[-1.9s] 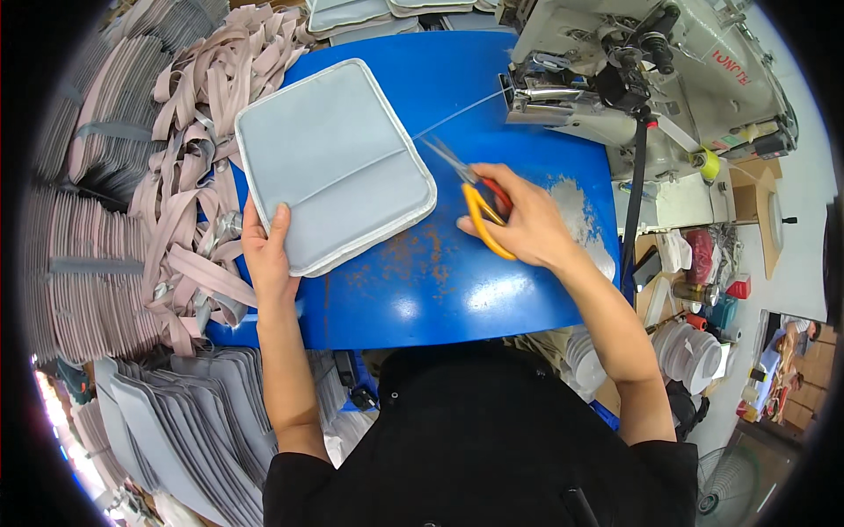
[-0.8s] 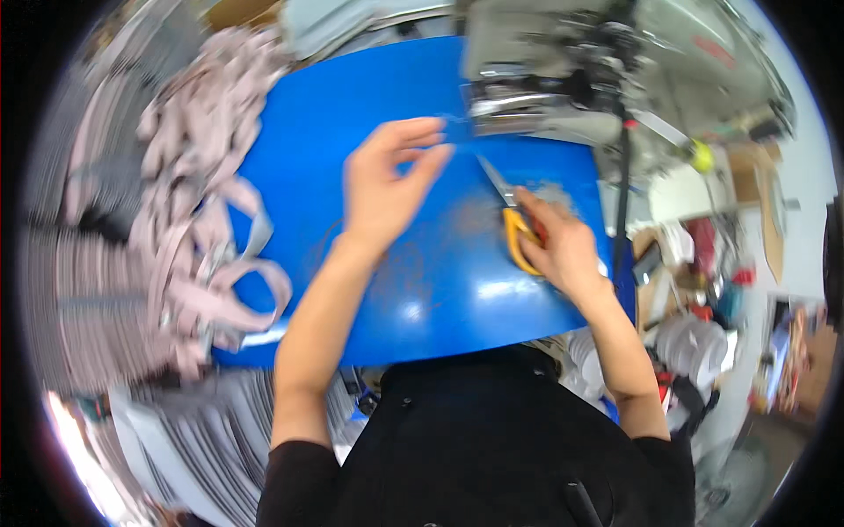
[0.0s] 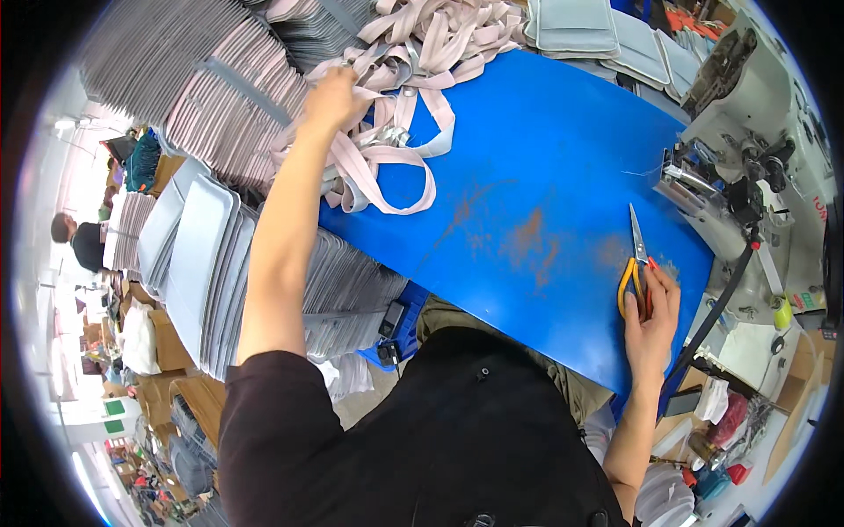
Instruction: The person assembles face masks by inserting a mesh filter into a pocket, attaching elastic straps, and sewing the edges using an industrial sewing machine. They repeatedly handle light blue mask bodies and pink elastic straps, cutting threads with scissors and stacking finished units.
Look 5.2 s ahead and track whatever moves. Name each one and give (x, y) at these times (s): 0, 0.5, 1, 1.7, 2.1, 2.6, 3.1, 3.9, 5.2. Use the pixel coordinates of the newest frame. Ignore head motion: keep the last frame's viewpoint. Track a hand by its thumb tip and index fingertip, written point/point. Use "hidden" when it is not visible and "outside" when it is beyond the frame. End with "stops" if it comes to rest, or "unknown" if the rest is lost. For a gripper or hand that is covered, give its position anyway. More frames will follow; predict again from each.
pink strap loop with gray tab: (363, 142) (296, 93) (447, 20) (550, 156) (573, 208) (579, 227) (550, 222) hidden hidden
pink strap loop with gray tab: (346, 152) (272, 95) (320, 29) (462, 169) (392, 118) (308, 116) hidden hidden hidden
left hand: (355, 88)/(353, 83) outside unknown
right hand: (635, 300)/(650, 272) (604, 268)/(612, 231) (429, 87)/(450, 49) (572, 188)/(572, 166) (616, 243)/(635, 212) (624, 279)/(630, 246) (623, 234)/(613, 212) (599, 260)/(590, 264) (618, 211)/(630, 203)

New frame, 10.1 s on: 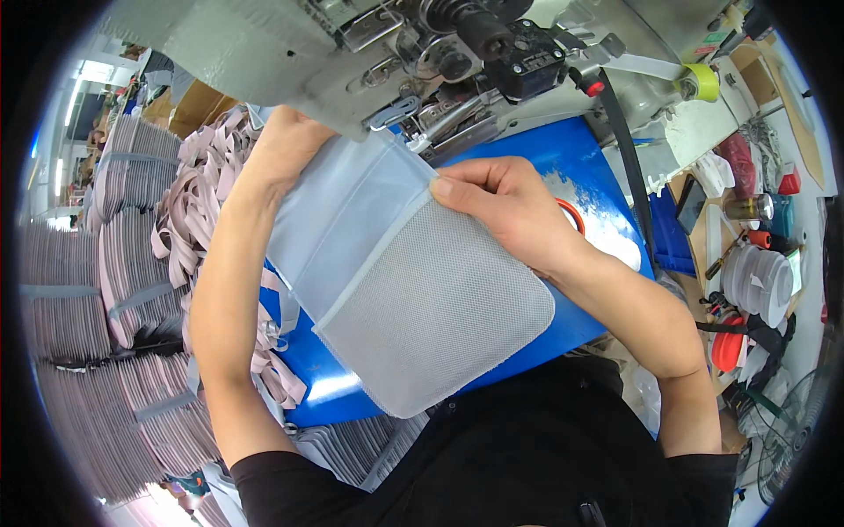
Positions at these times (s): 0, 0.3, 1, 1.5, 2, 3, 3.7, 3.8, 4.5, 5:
pink strap loop with gray tab: (277, 300) (277, 303) (443, 388) (440, 381) (431, 387) (496, 324) (503, 325) (506, 315) (513, 346) (473, 356)
gray panel with mesh pocket: (393, 263) (382, 246) (360, 226) (359, 218) (351, 224) (358, 224) (378, 206) (399, 209) (361, 217) (376, 247)
left hand: (352, 113)/(352, 89) (362, 98)/(364, 71) (447, 325)/(461, 271) (435, 308)/(454, 263) (431, 303)/(449, 260) (421, 301)/(438, 263) (417, 299)/(439, 261) (416, 301)/(436, 260) (408, 308)/(425, 259) (408, 314)/(441, 260)
right hand: (435, 187)/(424, 193) (433, 165)/(423, 172) (441, 154)/(432, 173) (440, 142)/(427, 158) (448, 148)/(433, 166) (517, 302)/(509, 316) (518, 333)/(508, 321) (512, 334)/(506, 320) (505, 267)/(492, 238) (471, 242)/(454, 232)

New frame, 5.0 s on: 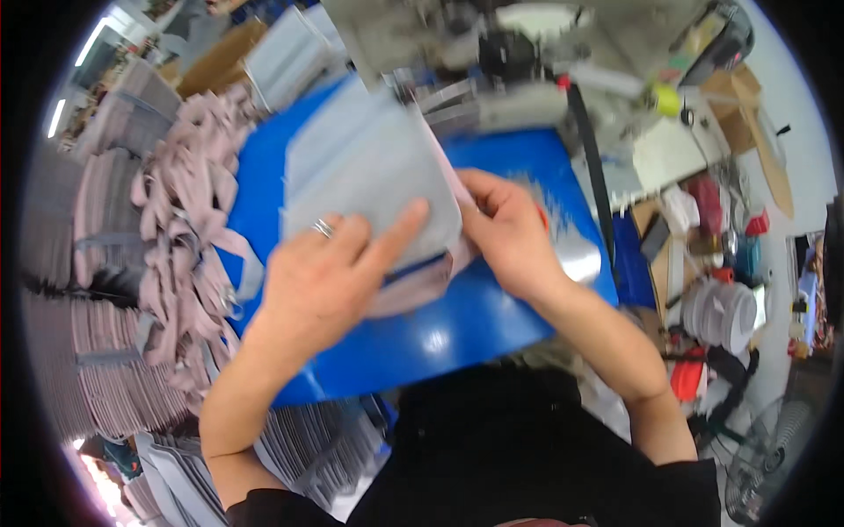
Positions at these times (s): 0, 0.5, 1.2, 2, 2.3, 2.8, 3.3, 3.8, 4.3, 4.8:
pink strap loop with gray tab: (446, 263) (464, 264) (399, 347) (425, 309) (425, 309) (455, 270) (473, 258) (482, 264) (454, 227) (433, 228)
gray panel with mesh pocket: (369, 178) (364, 154) (358, 188) (352, 175) (352, 175) (361, 161) (375, 170) (371, 168) (339, 134) (329, 120)
left hand: (378, 266)/(421, 210) (384, 263)/(427, 213) (373, 228)/(404, 196) (317, 319)/(292, 293) (360, 297)/(351, 261) (408, 268)/(409, 203) (368, 258)/(425, 204) (366, 257)/(438, 208) (357, 206)/(417, 160) (337, 177)/(394, 138)
right hand: (449, 204)/(434, 197) (463, 248)/(455, 217) (479, 260)/(473, 213) (397, 414)/(388, 406) (499, 366)/(481, 354) (469, 202)/(464, 171) (458, 199)/(441, 179) (454, 207)/(430, 182) (432, 162)/(414, 144) (422, 162)/(412, 136)

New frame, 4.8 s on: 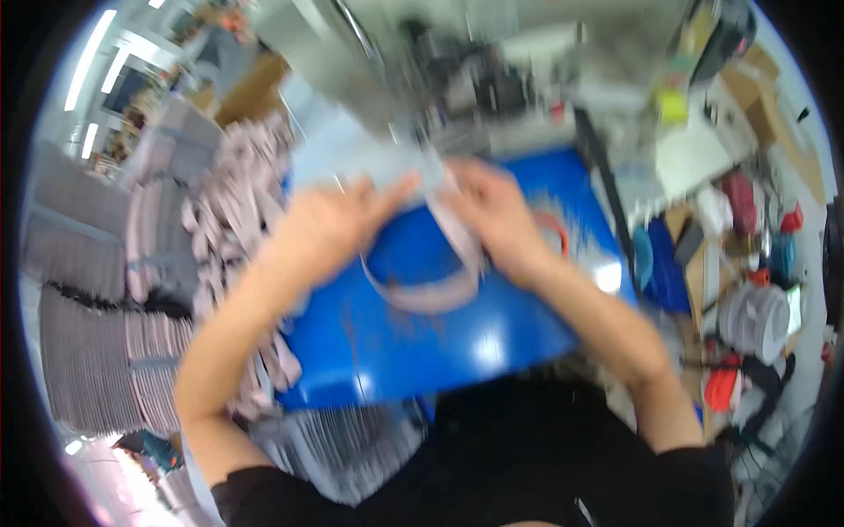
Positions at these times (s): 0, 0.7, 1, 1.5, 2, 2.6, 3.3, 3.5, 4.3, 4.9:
pink strap loop with gray tab: (452, 261) (457, 242) (460, 243) (465, 198) (494, 284) (483, 263) (482, 277) (488, 278) (491, 266) (482, 279)
gray panel with mesh pocket: (356, 158) (342, 143) (359, 215) (407, 222) (372, 224) (398, 216) (397, 218) (397, 218) (390, 207) (393, 207)
left hand: (367, 212)/(416, 175) (377, 192)/(417, 160) (426, 201)/(424, 175) (434, 296)/(451, 241) (407, 304)/(452, 255) (393, 307)/(436, 258) (389, 358)/(456, 317) (397, 360)/(467, 319) (431, 292)/(430, 241) (422, 283)/(441, 233)
right hand: (444, 194)/(435, 168) (444, 183)/(435, 166) (443, 184)/(436, 168) (461, 220)/(449, 191) (480, 243)/(465, 206) (471, 253)/(462, 226) (491, 263)/(480, 244) (490, 268)/(479, 245) (484, 241)/(471, 217) (481, 250)/(469, 230)

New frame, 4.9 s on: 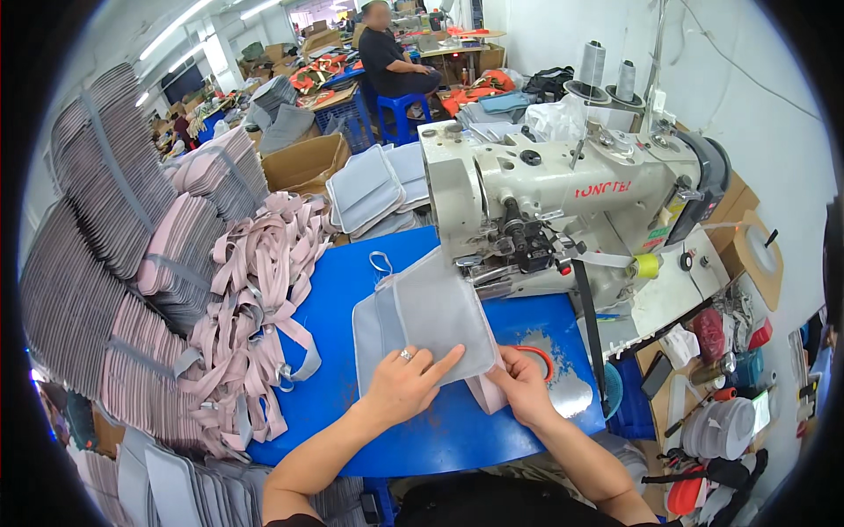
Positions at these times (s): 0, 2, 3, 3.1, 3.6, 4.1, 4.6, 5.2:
pink strap loop with gray tab: (487, 385) (497, 360) (497, 360) (497, 360) (497, 360) (490, 377) (483, 376) (481, 374)
gray panel with mesh pocket: (422, 323) (416, 330) (416, 330) (416, 330) (416, 330) (420, 322) (410, 317) (406, 316)
left hand: (433, 386)/(463, 347) (520, 524)/(547, 515) (488, 485)/(504, 469) (474, 520)/(499, 508) (457, 420)/(462, 395) (432, 380)/(459, 339) (407, 371)/(452, 345) (417, 373)/(464, 345)
right hand: (487, 365)/(479, 350) (724, 484)/(689, 486) (516, 458)/(500, 451) (534, 507)/(512, 503) (532, 419)/(522, 404) (477, 332)/(474, 312) (469, 329)/(462, 307) (471, 335)/(464, 307)

